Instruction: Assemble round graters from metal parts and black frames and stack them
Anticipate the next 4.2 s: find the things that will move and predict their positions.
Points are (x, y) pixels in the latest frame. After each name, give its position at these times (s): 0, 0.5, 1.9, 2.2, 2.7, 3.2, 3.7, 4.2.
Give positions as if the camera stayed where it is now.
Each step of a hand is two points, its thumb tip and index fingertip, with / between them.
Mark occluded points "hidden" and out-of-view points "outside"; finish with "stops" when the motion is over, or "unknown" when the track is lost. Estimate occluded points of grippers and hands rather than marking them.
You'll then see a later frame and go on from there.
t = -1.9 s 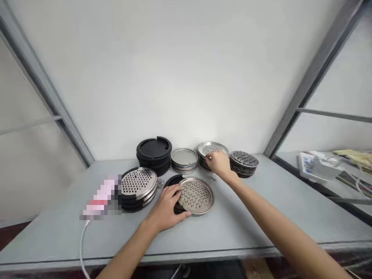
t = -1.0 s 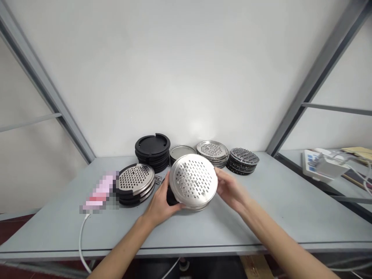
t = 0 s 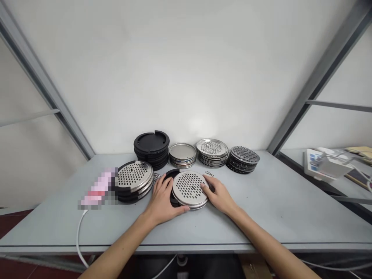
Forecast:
perforated steel lid: (190, 188) (191, 190) (201, 187) (199, 188) (196, 181) (199, 179) (192, 187) (185, 189)
round metal tray with toothed insert: (192, 206) (192, 207) (201, 202) (200, 202) (196, 190) (199, 183) (192, 203) hidden
black round plastic frame: (173, 188) (173, 185) (181, 205) (181, 205) (181, 205) (181, 205) (173, 194) (170, 198)
left hand: (187, 209)/(176, 178) (186, 212)/(177, 177) (180, 189)/(190, 179) (182, 193)/(190, 185) (179, 188)/(185, 181) (185, 187)/(189, 177) (180, 209)/(175, 174) (179, 215)/(178, 179)
right hand: (202, 184)/(198, 177) (201, 186)/(200, 177) (222, 195)/(211, 183) (214, 195)/(199, 185) (210, 193)/(205, 177) (216, 186)/(212, 176) (208, 196)/(200, 193) (201, 206)/(195, 183)

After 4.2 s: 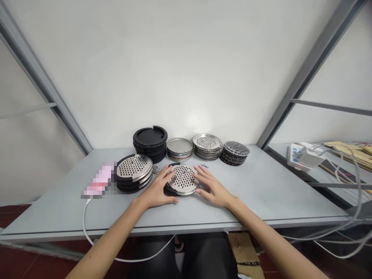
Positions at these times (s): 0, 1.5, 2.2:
perforated steel lid: (183, 179) (185, 178) (137, 159)
black round plastic frame: (170, 185) (174, 187) (126, 169)
left hand: (177, 202)/(176, 170) (180, 195)/(184, 177) (130, 174)/(137, 162)
right hand: (197, 193)/(192, 174) (201, 182)/(195, 169) (173, 171)/(166, 161)

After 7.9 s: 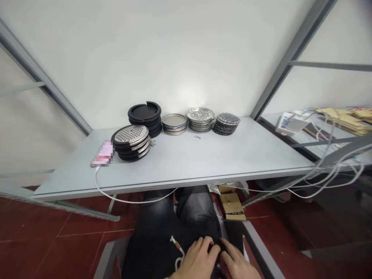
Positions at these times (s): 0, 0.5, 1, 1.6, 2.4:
white tissue: hidden hidden outside (211, 274) (216, 264)

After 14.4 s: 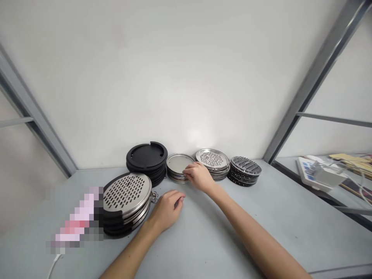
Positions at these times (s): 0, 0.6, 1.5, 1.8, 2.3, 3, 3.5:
plain round metal tray: (180, 164) (196, 208) (200, 220) stops
left hand: (180, 199)/(187, 199) (177, 197)/(183, 196) (91, 188)/(95, 189) (86, 192)/(91, 195) (94, 196)/(91, 188) (85, 199)/(85, 193) (85, 203)/(85, 196)
right hand: (185, 173)/(182, 176) (219, 226)/(212, 225) (217, 240)/(211, 240) stops

